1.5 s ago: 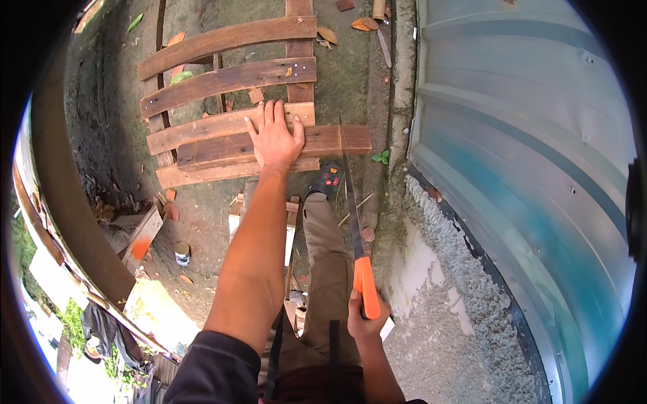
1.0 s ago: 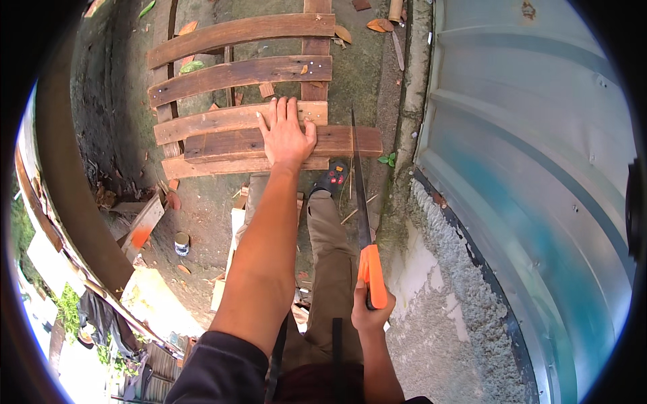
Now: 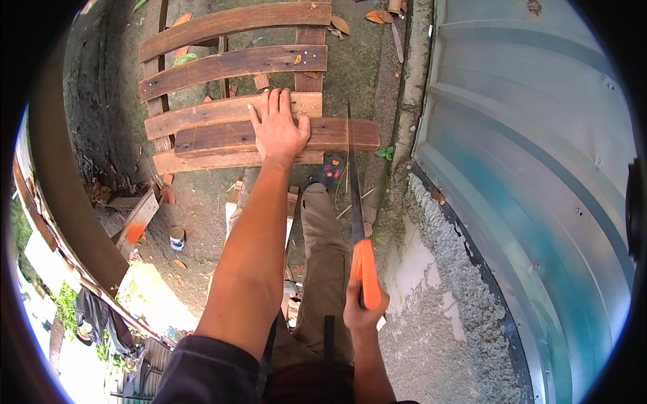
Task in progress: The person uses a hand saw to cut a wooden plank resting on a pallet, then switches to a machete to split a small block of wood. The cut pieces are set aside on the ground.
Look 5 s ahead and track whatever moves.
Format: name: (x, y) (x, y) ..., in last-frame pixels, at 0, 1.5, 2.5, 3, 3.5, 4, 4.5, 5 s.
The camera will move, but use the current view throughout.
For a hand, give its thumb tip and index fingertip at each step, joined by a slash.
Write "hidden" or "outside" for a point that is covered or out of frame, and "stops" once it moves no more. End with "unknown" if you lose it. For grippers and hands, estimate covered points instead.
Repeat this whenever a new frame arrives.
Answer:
hand saw with orange handle: (362, 243) (363, 197) (362, 137) (360, 135) (363, 160) (360, 159) (359, 155) (354, 196)
right hand: (352, 277)/(352, 275) (353, 240)/(351, 243) (347, 178)/(347, 189) (346, 176)/(346, 180) (349, 205)/(348, 219) (348, 212)/(347, 218) (345, 201)/(343, 204) (338, 237)/(341, 235)

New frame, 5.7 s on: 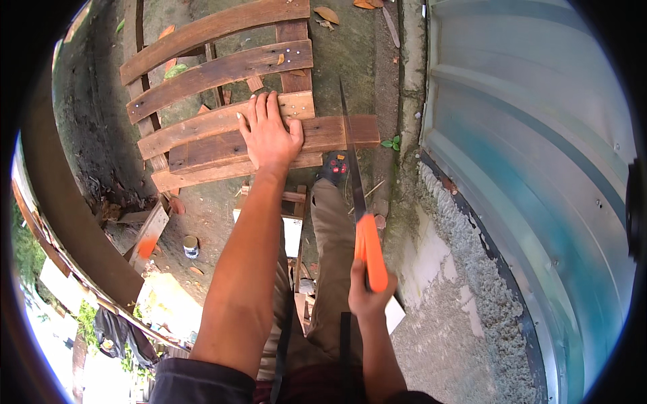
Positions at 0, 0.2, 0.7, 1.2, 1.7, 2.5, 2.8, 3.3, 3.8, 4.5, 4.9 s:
hand saw with orange handle: (364, 216) (354, 157) (356, 178) (358, 192) (358, 219) (364, 139) (369, 270) (366, 230) (368, 211) (360, 209) (356, 135)
right hand: (355, 262)/(353, 258) (341, 199)/(343, 210) (345, 231)/(346, 227) (348, 242)/(349, 241) (347, 262)/(347, 259) (351, 197)/(350, 198) (359, 303)/(358, 299) (358, 270)/(355, 271) (357, 257)/(355, 258) (349, 253)/(349, 253) (346, 184)/(346, 188)

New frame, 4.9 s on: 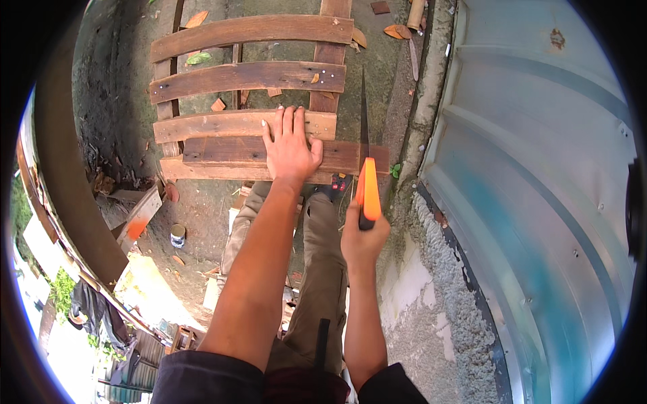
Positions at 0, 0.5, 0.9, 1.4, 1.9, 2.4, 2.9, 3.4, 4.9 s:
hand saw with orange handle: (368, 162) (371, 181) (373, 150) (369, 173) (366, 193) (365, 214) (361, 240) (358, 263) (363, 288)
right hand: (352, 205)/(351, 209) (353, 226)/(351, 234) (358, 192)/(358, 197) (351, 230)/(349, 234) (350, 234)/(348, 240) (349, 254)/(346, 257) (344, 278)/(343, 278) (344, 296)/(340, 298) (351, 313)/(348, 316)

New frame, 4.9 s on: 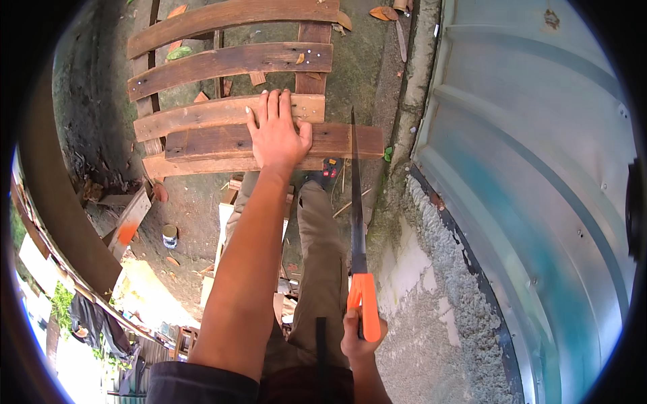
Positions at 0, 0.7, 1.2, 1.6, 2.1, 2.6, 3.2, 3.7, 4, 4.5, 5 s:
hand saw with orange handle: (362, 276) (362, 182) (355, 208) (364, 153) (365, 162) (358, 151) (357, 264) (357, 281) (363, 158) (361, 169) (359, 193)
right hand: (350, 303)/(347, 305) (346, 226)/(345, 227) (339, 247)/(339, 250) (346, 210)/(344, 222) (339, 229)/(339, 233) (339, 206)/(340, 202) (343, 285)/(342, 286) (343, 302)/(343, 300) (343, 219)/(343, 226) (343, 226)/(342, 236) (344, 241)/(343, 250)

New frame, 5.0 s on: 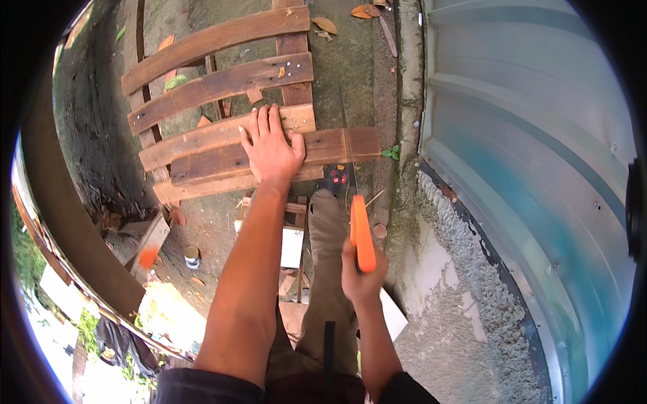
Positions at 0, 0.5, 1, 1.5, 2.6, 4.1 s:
hand saw with orange handle: (358, 199) (354, 206) (364, 241) (366, 272) (361, 209) (355, 201)
right hand: (349, 249)/(351, 258) (345, 250)/(346, 247) (354, 274)/(353, 277) (354, 297)/(354, 294) (349, 260)/(349, 257) (345, 246)/(346, 257)

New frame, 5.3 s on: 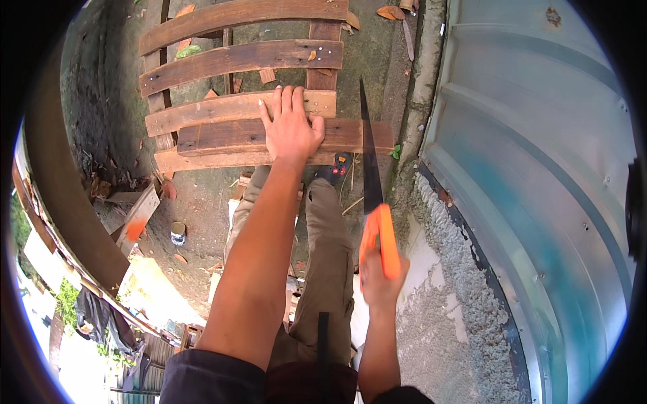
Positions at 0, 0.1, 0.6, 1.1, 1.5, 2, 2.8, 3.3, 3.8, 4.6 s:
hand saw with orange handle: (378, 209) (375, 149) (376, 151) (375, 166) (376, 139) (375, 180) (373, 197) (374, 155) (376, 152) (374, 230)
right hand: (365, 251)/(365, 262) (361, 203)/(362, 217) (366, 200)/(367, 219) (361, 214)/(363, 230) (360, 199)/(361, 215) (359, 232)/(359, 246) (360, 242)/(360, 257) (360, 210)/(362, 227) (360, 205)/(361, 225) (361, 267)/(361, 279)

